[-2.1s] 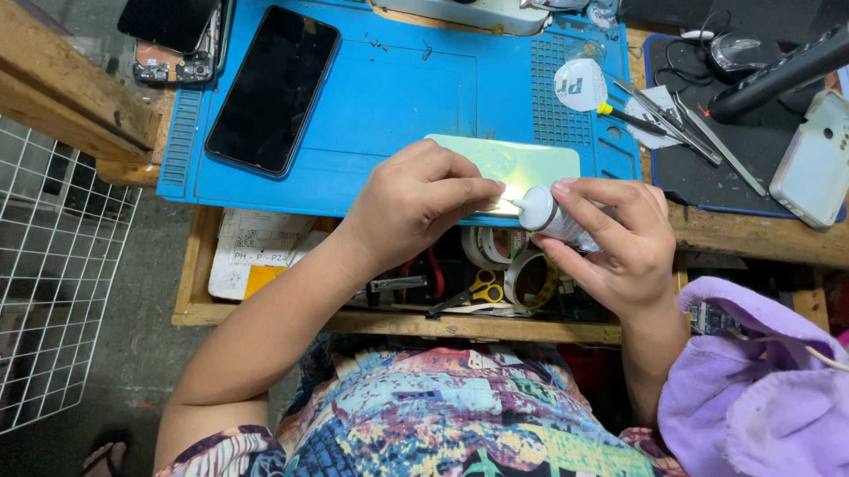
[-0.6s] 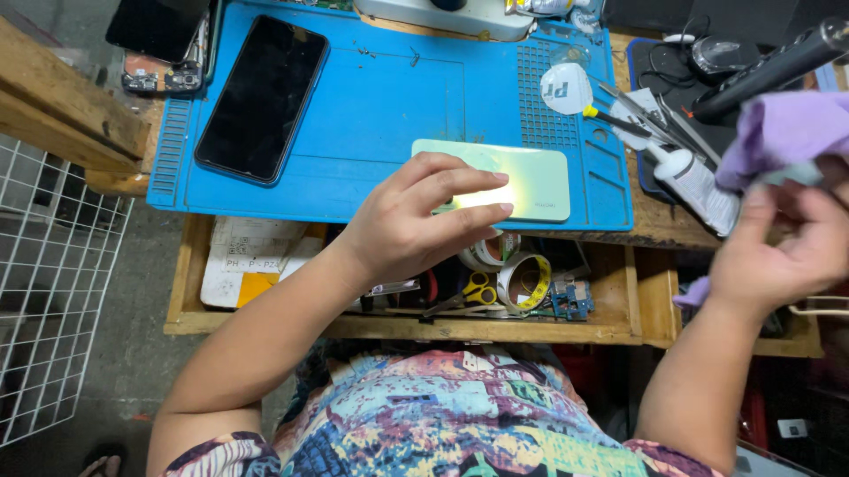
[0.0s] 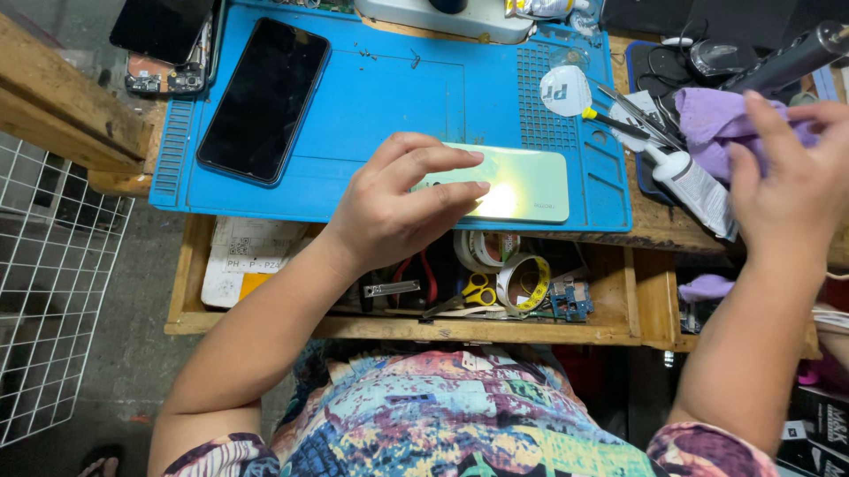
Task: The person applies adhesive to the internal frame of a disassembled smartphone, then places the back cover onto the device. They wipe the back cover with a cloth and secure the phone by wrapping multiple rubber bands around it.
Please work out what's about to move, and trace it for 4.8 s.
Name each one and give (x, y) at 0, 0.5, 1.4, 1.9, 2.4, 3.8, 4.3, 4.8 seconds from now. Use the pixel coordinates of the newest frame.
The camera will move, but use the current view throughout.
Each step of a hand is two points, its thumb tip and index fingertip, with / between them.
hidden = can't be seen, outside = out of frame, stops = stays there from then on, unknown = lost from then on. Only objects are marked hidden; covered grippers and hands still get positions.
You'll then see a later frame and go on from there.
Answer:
purple cloth: (727, 126) (813, 236) (581, 308) (670, 304) (643, 313) (520, 263) stops
clear glass bottle: hidden hidden hidden hidden outside (830, 177) (688, 176) (727, 169)
left hand: (474, 202)/(484, 189) (453, 189)/(463, 173) (512, 307)/(533, 288) (509, 326)/(538, 315) (505, 332)/(521, 303) (509, 240)/(526, 232) (490, 218)/(522, 228) (493, 222)/(524, 233)
right hand: (744, 163)/(757, 121) (774, 222)/(809, 197) (602, 336)/(591, 278) (786, 292)/(809, 256) (753, 259)/(767, 230) (754, 204)/outside (666, 198)/(643, 174) (679, 201)/(645, 193)

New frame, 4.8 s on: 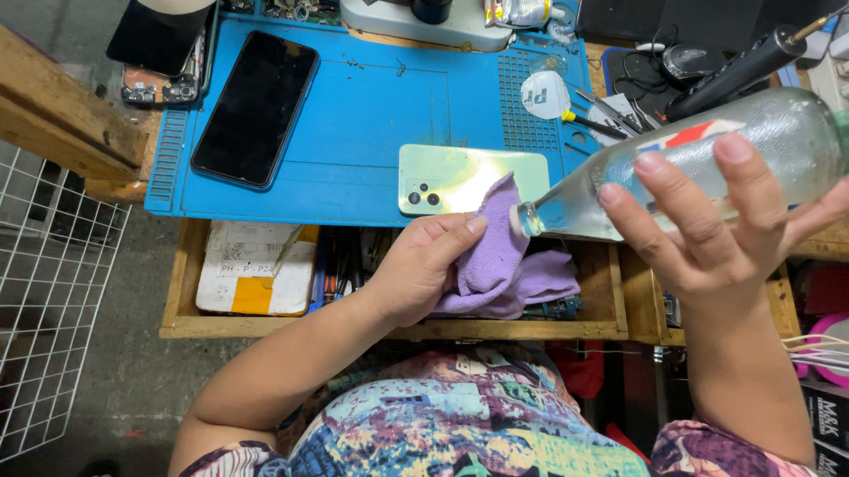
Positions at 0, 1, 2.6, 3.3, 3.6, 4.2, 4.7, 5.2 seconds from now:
purple cloth: (504, 262) (513, 264) (504, 267) (545, 296) (579, 304) (470, 222) (484, 244) (526, 257)
clear glass bottle: (690, 166) (704, 190) (829, 183) (799, 183) stops
left hand: (476, 223)/(506, 233) (489, 227)/(514, 247) (479, 234)/(511, 245) (527, 305)/(524, 286) (452, 250)/(449, 204) (426, 232)/(429, 143) (427, 231)/(433, 173) (427, 229)/(425, 157)
right hand: (651, 198)/(617, 191) (664, 208)/(645, 195) (835, 189)/outside (586, 302)/(575, 268) (636, 259)/(654, 238) (491, 256)/(475, 224) (504, 243)/(483, 218) (547, 209)/(526, 187)

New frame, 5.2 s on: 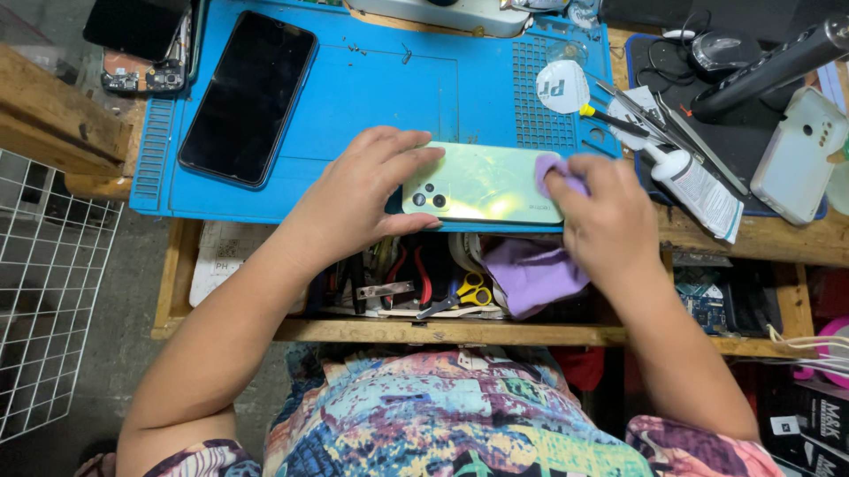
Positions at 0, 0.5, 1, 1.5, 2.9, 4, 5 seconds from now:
light green smartphone: (482, 183) (460, 187) (460, 180) (455, 194) (454, 191) (476, 177) (475, 183)
purple cloth: (537, 258) (521, 268) (510, 261) (522, 261) (516, 245) (507, 272) (524, 273)
left hand: (435, 226)/(434, 151) (432, 230)/(430, 124) (431, 231)/(409, 103) (427, 233)/(407, 104) (427, 232)/(397, 93) (424, 245)/(403, 92) (430, 242)/(409, 99)
right hand: (562, 208)/(540, 184) (486, 177)/(467, 161) (511, 190)/(485, 180) (458, 181)/(435, 171) (442, 174)/(414, 168) (447, 212)/(408, 206) (513, 196)/(496, 159)

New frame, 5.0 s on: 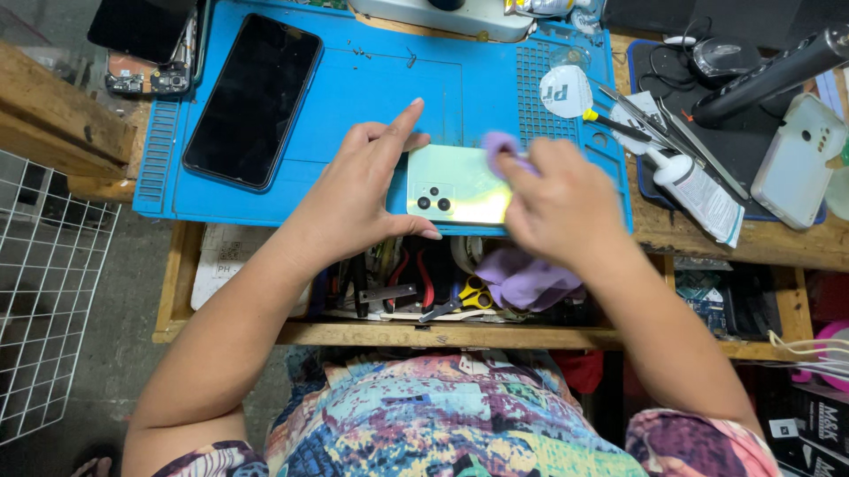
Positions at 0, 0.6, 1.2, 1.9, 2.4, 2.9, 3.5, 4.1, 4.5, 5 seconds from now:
light green smartphone: (480, 184) (488, 186) (487, 187) (489, 188) (486, 188) (536, 182) (486, 188) (486, 196) (485, 197) (459, 238)
purple cloth: (528, 274) (537, 276) (542, 274) (467, 227) (535, 275) (513, 278) (536, 280) (560, 303) stops
left hand: (435, 243)/(415, 101) (437, 240)/(424, 111) (435, 241)/(424, 116) (436, 240)/(427, 118) (436, 239)/(425, 123) (432, 234)/(405, 93) (439, 235)/(432, 119) (436, 244)/(439, 128) (431, 247)/(444, 137) (456, 238)/(487, 153)
right hand: (518, 198)/(501, 161) (570, 227)/(560, 203) (590, 215)/(580, 194) (481, 262)/(473, 231) (564, 219)/(551, 197) (439, 192)/(424, 164) (578, 245)/(566, 224) (574, 245)/(600, 214) (520, 227)/(543, 144) (542, 216)/(534, 194)

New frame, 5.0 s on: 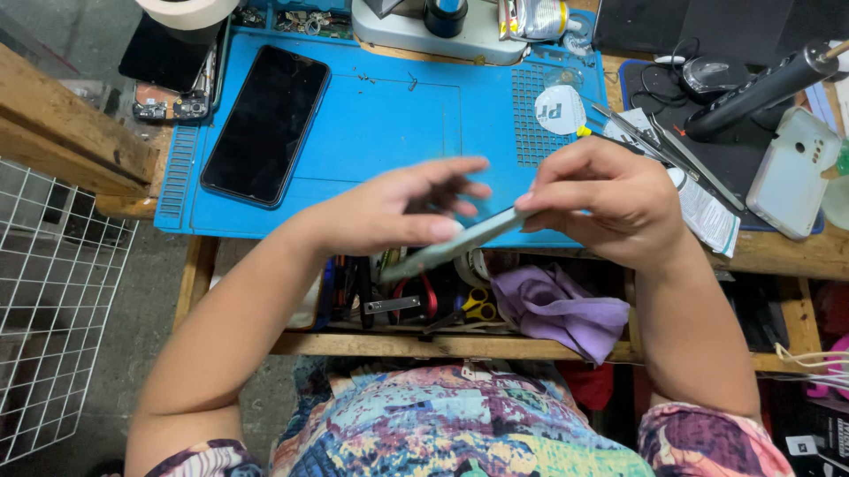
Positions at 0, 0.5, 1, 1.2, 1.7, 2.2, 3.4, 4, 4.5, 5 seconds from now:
light green smartphone: (458, 242) (441, 208) (438, 209) (440, 212) (449, 211) (470, 180) (457, 216) (429, 182) (437, 193) (432, 187)
purple cloth: (560, 309) (560, 309) (560, 309) (560, 309) (560, 309) (560, 309) (560, 309) (560, 309) (537, 299) (721, 278)
yellow rubber band: hidden hidden hidden hidden hidden (506, 161) (570, 171) (665, 219) (557, 296) (566, 294)
left hand: (455, 242)/(484, 164) (462, 217)/(501, 152) (454, 219)/(496, 148) (456, 226)/(495, 150) (470, 247)/(484, 138) (470, 228)/(475, 109) (431, 172)/(505, 176) (365, 129)/(466, 125) (409, 124)/(479, 138) (396, 119)/(472, 127)
right hand: (536, 220)/(527, 200) outside outside outside outside (489, 208)/(482, 124) (739, 158)/(707, 207) (649, 217)/(669, 186) (551, 328)/(555, 275) (759, 322)/(759, 313)

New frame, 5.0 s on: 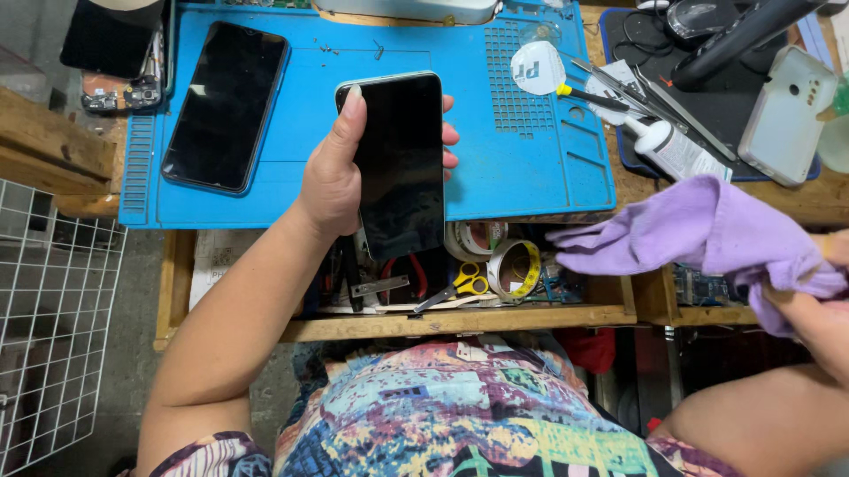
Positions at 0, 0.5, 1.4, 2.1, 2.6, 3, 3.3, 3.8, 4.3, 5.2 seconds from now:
light green smartphone: (398, 164) (385, 153) (391, 167) (396, 165) (438, 217) (442, 223) (447, 225) (439, 207) (450, 235) (467, 250)
purple cloth: (710, 236) (390, 316) stops
yellow rubber band: (551, 265) (561, 263) hidden (555, 259) (525, 178) (451, 220) (484, 194) (514, 155) (503, 206) (526, 223)
left hand: (349, 92)/(436, 95) (314, 73)/(425, 89) (330, 88)/(424, 94) (345, 86)/(438, 97) (430, 183)/(484, 182) (460, 238)/(481, 220) (443, 193)/(494, 195) (400, 161)/(483, 153) (459, 236)/(500, 202) (471, 232)/(519, 201)
right hand: (752, 278)/(751, 267) (552, 294)/(536, 258) (536, 279)/(535, 277) (554, 268)/(543, 254) (498, 224)/(506, 142) (469, 275)/(444, 194) (543, 197)/(561, 185) (730, 153)/(733, 109) (558, 268)/(530, 94) (656, 362)/(624, 333)

